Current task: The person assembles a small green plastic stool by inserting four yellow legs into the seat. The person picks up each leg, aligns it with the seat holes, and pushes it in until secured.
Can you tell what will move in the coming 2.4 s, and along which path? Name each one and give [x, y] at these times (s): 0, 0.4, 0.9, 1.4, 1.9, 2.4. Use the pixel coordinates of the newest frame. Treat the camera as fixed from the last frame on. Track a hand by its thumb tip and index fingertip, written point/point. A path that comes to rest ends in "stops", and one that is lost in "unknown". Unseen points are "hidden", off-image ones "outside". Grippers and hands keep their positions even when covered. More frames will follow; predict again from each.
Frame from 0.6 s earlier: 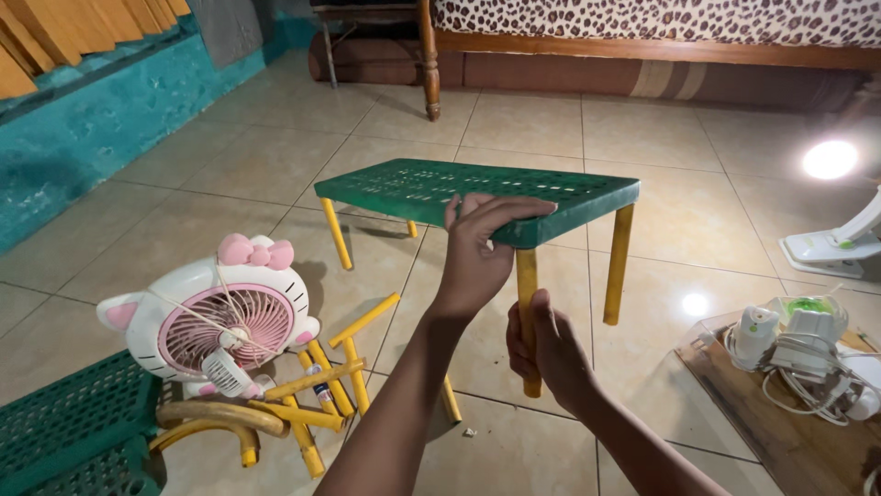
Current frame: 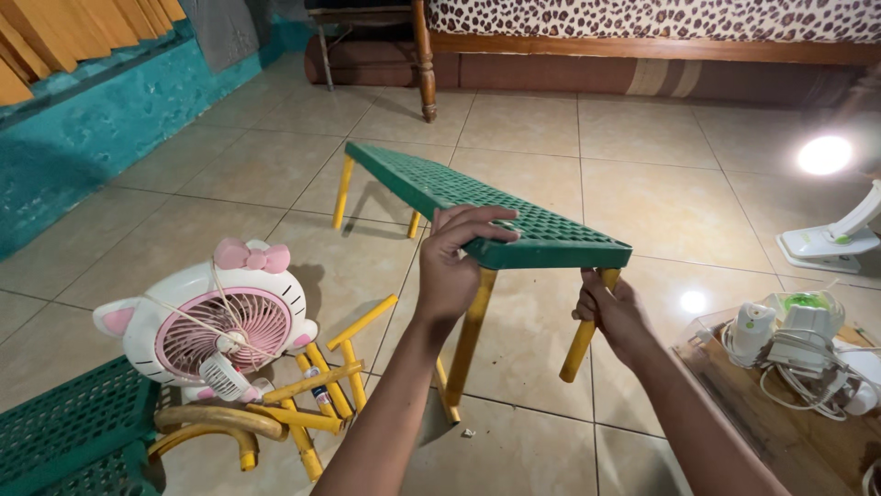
green plastic stool with yellow legs: [475, 211] [510, 205] [505, 187] [468, 198] [453, 203] [455, 204]
left hand: [495, 247]/[516, 238] [431, 272]/[466, 241] [465, 259]/[472, 203] [494, 265]/[529, 213] [485, 260]/[509, 207] [489, 266]/[520, 213]
right hand: [586, 268]/[586, 284] [590, 264]/[589, 283] [563, 258]/[562, 265] [527, 294]/[515, 295] [529, 300]/[544, 317] [529, 304]/[537, 334]

